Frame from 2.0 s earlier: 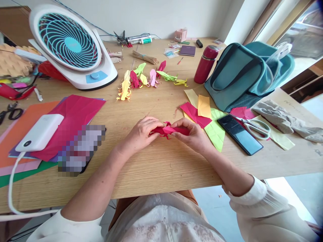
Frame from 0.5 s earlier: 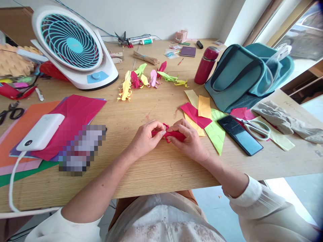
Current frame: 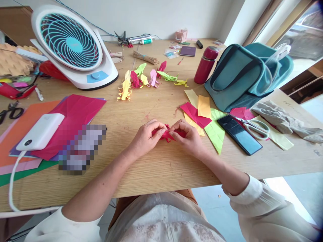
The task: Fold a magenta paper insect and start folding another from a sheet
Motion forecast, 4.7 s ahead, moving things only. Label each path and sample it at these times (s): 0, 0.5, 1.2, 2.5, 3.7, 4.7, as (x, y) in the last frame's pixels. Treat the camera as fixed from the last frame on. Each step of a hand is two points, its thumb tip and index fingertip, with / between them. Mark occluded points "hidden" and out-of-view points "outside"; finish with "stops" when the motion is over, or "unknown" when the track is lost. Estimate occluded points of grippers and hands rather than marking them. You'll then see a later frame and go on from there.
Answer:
magenta folded paper insect half: (175, 134) (174, 132) (174, 134) (179, 127) (177, 134) (175, 135)
left hand: (165, 129)/(166, 132) (167, 131)/(166, 132) (167, 131)/(166, 132) (160, 130)/(160, 122) (161, 137)/(164, 131) (164, 138)/(167, 132)
right hand: (169, 132)/(171, 134) (172, 127)/(175, 129) (171, 129)/(174, 131) (177, 125)/(182, 119) (173, 134)/(173, 134) (170, 133)/(170, 133)

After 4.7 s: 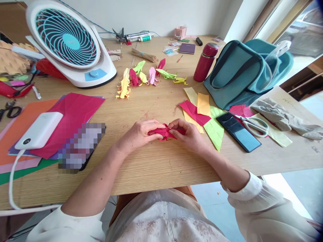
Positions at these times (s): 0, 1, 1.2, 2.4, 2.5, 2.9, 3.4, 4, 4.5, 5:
magenta folded paper insect half: (158, 132) (159, 131) (159, 131) (158, 129) (158, 128) (161, 131) (163, 131) (164, 130) (162, 126) (161, 127)
left hand: (163, 136)/(167, 130) (163, 135)/(164, 128) (163, 134)/(165, 128) (162, 131)/(166, 126) (161, 129)/(166, 124) (164, 131)/(169, 129) (166, 132)/(171, 130) (164, 131)/(171, 128) (163, 130)/(166, 114) (166, 131)/(164, 123)
right hand: (169, 130)/(169, 130) (169, 135)/(168, 130) (169, 135)/(169, 130) (171, 134)/(172, 127) (171, 133)/(172, 125) (171, 128)/(174, 128) (171, 127)/(174, 129) (172, 127)/(173, 129) stops

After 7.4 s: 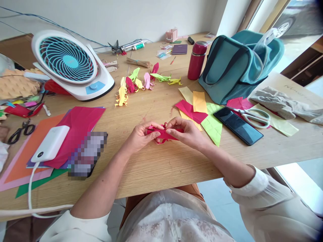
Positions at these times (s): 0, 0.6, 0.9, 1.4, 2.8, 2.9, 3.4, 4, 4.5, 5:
left hand: (164, 134)/(163, 131) (162, 129)/(161, 130) (163, 130)/(160, 130) (162, 129)/(159, 130) (156, 127)/(154, 125) (155, 129)/(154, 125) (160, 130)/(160, 133) (160, 131)/(160, 133) (158, 132)/(161, 135) (162, 131)/(161, 133)
right hand: (166, 132)/(169, 131) (165, 137)/(164, 131) (164, 138)/(162, 132) (165, 137)/(162, 132) (168, 134)/(168, 124) (168, 133)/(169, 124) (165, 133)/(169, 130) (164, 133)/(167, 130) (168, 132)/(169, 134) (167, 132)/(168, 134)

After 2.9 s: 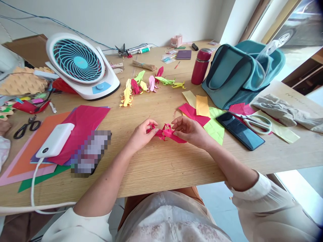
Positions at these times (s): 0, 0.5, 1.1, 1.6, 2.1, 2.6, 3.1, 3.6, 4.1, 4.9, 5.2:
magenta folded paper insect half: (157, 132) (158, 134) (159, 134) (165, 130) (159, 134) (159, 134) (159, 134) (164, 136) (164, 136) (165, 137) (161, 136)
left hand: (158, 130)/(157, 126) (164, 131)/(164, 134) (165, 132)/(164, 134) (162, 133)/(165, 136) (166, 132)/(165, 134) (166, 134)/(165, 136) (166, 132)/(166, 135) (165, 131)/(168, 133) (165, 131)/(166, 132) (164, 133)/(164, 136) (164, 133)/(162, 137)
right hand: (172, 134)/(173, 125) (169, 135)/(173, 132) (168, 134)/(171, 131) (173, 133)/(174, 136) (172, 133)/(172, 135) (170, 134)/(172, 136) (169, 133)/(171, 134) stops

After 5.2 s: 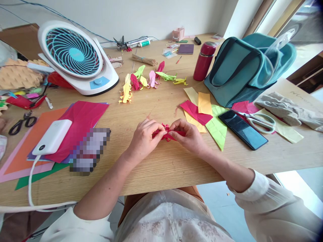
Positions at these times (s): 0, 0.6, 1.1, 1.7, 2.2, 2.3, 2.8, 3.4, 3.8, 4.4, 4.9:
magenta folded paper insect half: (176, 134) (174, 137) (174, 138) (174, 138) (174, 138) (174, 137) (181, 126) (175, 132) stops
left hand: (165, 131)/(163, 135) (163, 125)/(163, 131) (166, 130)/(165, 133) (168, 131)/(169, 132) (168, 131)/(166, 133) (167, 130)/(164, 133) (161, 133)/(163, 122) (162, 133)/(164, 128) (164, 134)/(166, 130) (164, 135)/(169, 128) (163, 132)/(169, 128)
right hand: (167, 133)/(171, 132) (169, 131)/(171, 131) (166, 133)/(170, 131) (166, 136)/(170, 131) (167, 135)/(171, 131) (167, 135)/(171, 131) (178, 123)/(181, 121) (173, 129)/(174, 130) (173, 129)/(173, 130) (172, 128)/(172, 130) (172, 127)/(173, 129)

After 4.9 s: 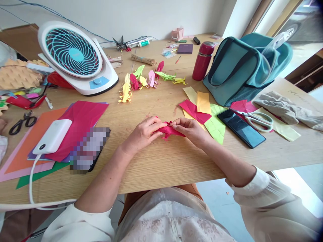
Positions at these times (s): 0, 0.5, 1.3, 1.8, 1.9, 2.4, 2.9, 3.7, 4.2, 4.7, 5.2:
right hand: (171, 125)/(172, 128) (170, 127)/(170, 128) (169, 132)/(169, 129) (167, 131)/(170, 128) (168, 131)/(170, 128) (170, 130)/(169, 127) (171, 125)/(172, 124) (172, 123)/(173, 125) (172, 123)/(176, 129) (175, 119)/(176, 123) (172, 124)/(174, 122)

